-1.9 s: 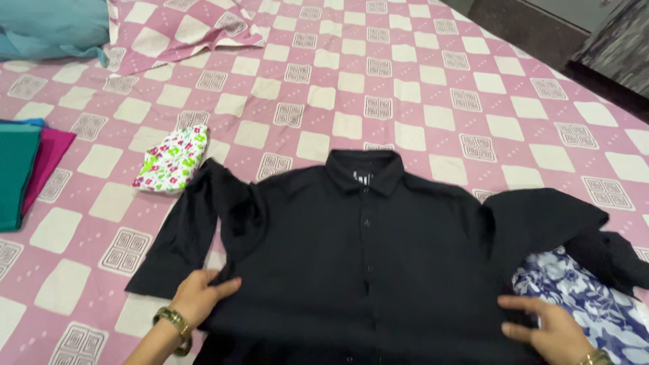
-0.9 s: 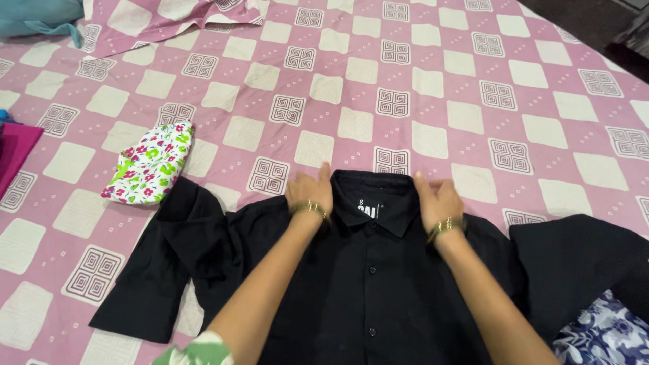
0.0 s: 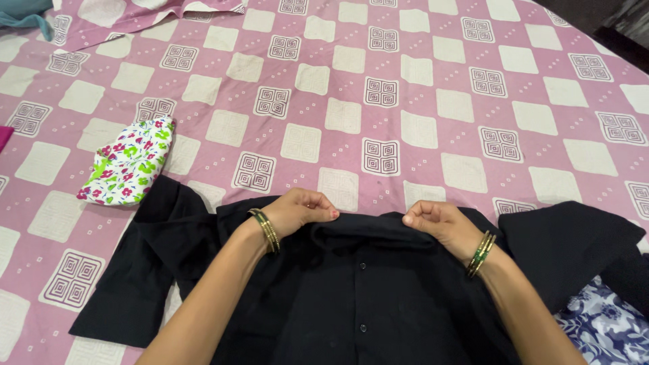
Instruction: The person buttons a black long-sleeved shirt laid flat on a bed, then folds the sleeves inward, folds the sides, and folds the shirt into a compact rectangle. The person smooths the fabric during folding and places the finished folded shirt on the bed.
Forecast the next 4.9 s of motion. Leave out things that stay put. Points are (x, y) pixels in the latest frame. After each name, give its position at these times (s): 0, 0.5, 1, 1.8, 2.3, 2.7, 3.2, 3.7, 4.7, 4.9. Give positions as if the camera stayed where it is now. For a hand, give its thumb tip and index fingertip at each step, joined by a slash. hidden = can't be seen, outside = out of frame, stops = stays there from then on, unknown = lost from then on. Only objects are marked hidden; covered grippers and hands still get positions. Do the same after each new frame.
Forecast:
black long-sleeved shirt: (363, 309) (364, 312) (363, 311) (364, 298) (360, 293) (353, 289) (356, 286) (358, 295) (376, 284) (375, 285)
left hand: (336, 214)/(334, 220) (340, 228)/(327, 226) (329, 222)/(306, 224) (263, 207)/(241, 190) (421, 185)/(396, 182) (401, 195)/(381, 177) (418, 233)/(434, 198) (384, 234)/(391, 213) (256, 203)/(242, 203) (252, 202)/(237, 198)
right hand: (407, 218)/(407, 226) (398, 227)/(401, 232) (409, 228)/(433, 224) (464, 227)/(481, 219) (469, 217)/(484, 221) (483, 208)/(491, 214) (432, 215)/(437, 191) (431, 215)/(456, 187) (279, 219)/(293, 180) (273, 230)/(276, 191)

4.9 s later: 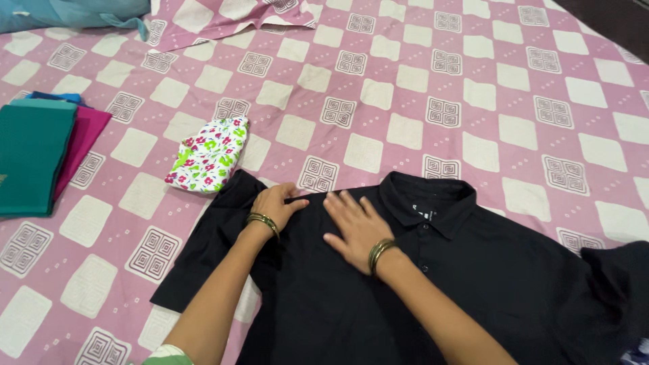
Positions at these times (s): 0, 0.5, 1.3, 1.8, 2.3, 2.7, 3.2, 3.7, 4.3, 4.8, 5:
black long-sleeved shirt: (421, 299) (420, 312) (412, 312) (409, 312) (412, 314) (413, 313) (408, 314) (403, 310) (432, 197) (509, 103) outside
left hand: (307, 201)/(292, 196) (301, 221)/(312, 202) (370, 239)/(361, 203) (382, 224)/(374, 195) (364, 219)/(350, 185) (414, 244)/(426, 231) (400, 233)/(419, 225) (328, 209)/(306, 177) outside unknown
right hand: (327, 231)/(333, 195) (325, 255)/(336, 216) (454, 247)/(473, 217) (465, 228)/(488, 201) (474, 231)/(515, 215) (423, 284)/(427, 250) (403, 275)/(412, 238) (509, 251)/(538, 226) outside unknown

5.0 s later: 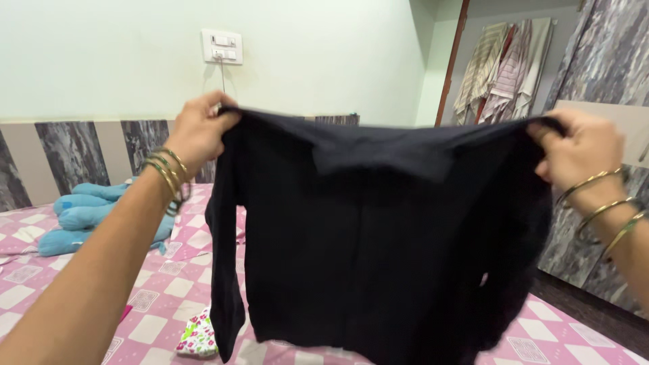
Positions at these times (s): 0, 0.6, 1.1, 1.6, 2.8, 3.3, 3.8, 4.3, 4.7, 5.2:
black long-sleeved shirt: (360, 243) (369, 245) (356, 238) (350, 353) outside outside outside outside outside outside
left hand: (238, 115)/(240, 111) (281, 132)/(280, 128) (260, 252)/(266, 242) outside outside outside outside outside outside outside
right hand: (532, 126)/(532, 122) (486, 151)/(485, 142) (474, 283)/(467, 268) outside outside outside (482, 349)/(513, 359) outside outside outside

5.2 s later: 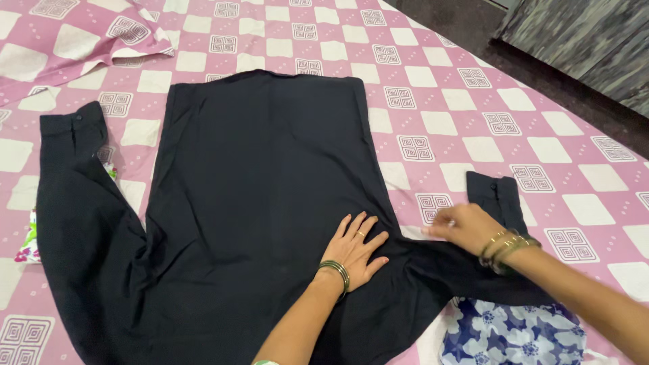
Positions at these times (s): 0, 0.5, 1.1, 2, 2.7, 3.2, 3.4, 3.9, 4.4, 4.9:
black long-sleeved shirt: (274, 228) (277, 218) (272, 216) (272, 184) (270, 180) (266, 169) (269, 185) (282, 208) (276, 209) (276, 206)
left hand: (386, 258)/(384, 230) (386, 254)/(390, 231) (384, 254)/(390, 229) (363, 214)/(376, 198) (356, 205)/(371, 188) (356, 202)/(371, 185) (356, 202)/(370, 183) (256, 227)/(243, 199) (127, 259)/(145, 226) (101, 261)/(87, 254)
right hand: (427, 232)/(439, 231) (389, 195)/(398, 194) (393, 218)/(396, 217) (376, 111)/(382, 110) (356, 95)/(367, 88) (339, 137)/(340, 115) (359, 151)/(370, 122) (337, 212)/(344, 176) (340, 208)/(345, 174) (343, 208)/(348, 175)

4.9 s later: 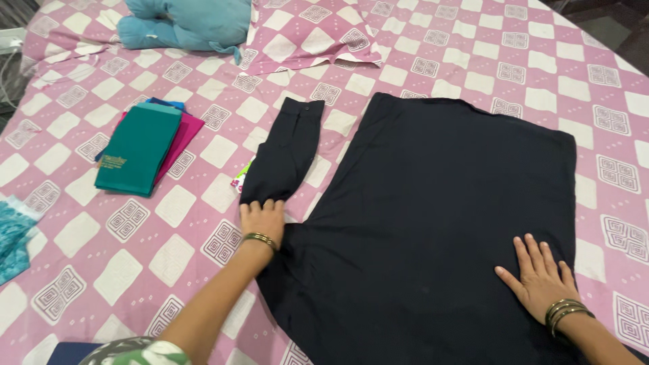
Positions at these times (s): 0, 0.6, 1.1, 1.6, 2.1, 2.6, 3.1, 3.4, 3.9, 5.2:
black long-sleeved shirt: (436, 238) (442, 235) (445, 238) (445, 214) (446, 199) (444, 201) (453, 200) (452, 198) (455, 199) (439, 209)
left hand: (283, 219)/(277, 208) (326, 242)/(311, 218) (438, 252)/(439, 228) (428, 221)/(429, 196) (445, 150)/(439, 124) (439, 133)/(431, 111) (440, 146)/(445, 122) (428, 127)/(413, 101) (387, 114)/(379, 97) (366, 105)/(365, 106)
right hand: (500, 270)/(519, 238) (497, 267)/(515, 236) (443, 262)/(452, 231) (473, 245)/(482, 213) (474, 165)/(499, 139) (487, 137)/(500, 124) (456, 121)/(472, 105) (459, 123)/(477, 104) (498, 156)/(519, 136) (587, 152)/(580, 154)

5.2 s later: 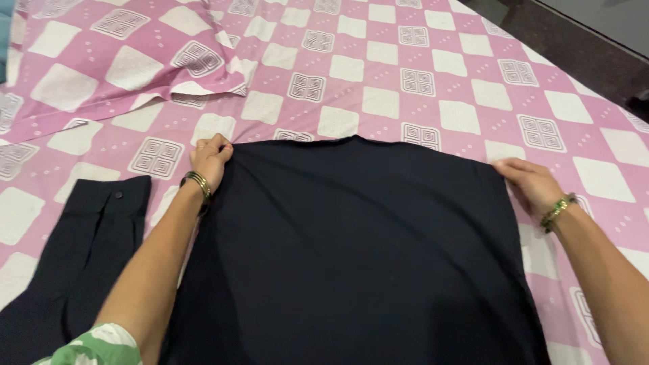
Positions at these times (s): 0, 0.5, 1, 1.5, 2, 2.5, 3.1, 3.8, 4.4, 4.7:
black long-sleeved shirt: (355, 279) (345, 283) (348, 279) (361, 283) (361, 280) (353, 280) (352, 279) (349, 272) (346, 265) (351, 268)
left hand: (230, 148)/(231, 148) (228, 147)/(228, 148) (227, 142)/(223, 146) (229, 153)/(218, 141) (240, 159)/(231, 151) (219, 139)/(220, 144) (222, 137)/(220, 141) (230, 147)/(215, 137) (249, 168)/(216, 144) (250, 167)/(218, 144)
right hand: (503, 171)/(496, 173) (498, 172)/(500, 183) (494, 170)/(509, 170) (497, 175)/(509, 168) (491, 181)/(500, 173) (505, 161)/(502, 172) (522, 166)/(514, 165) (492, 166)/(498, 160) (345, 166)/(360, 136) (354, 158)/(361, 151)

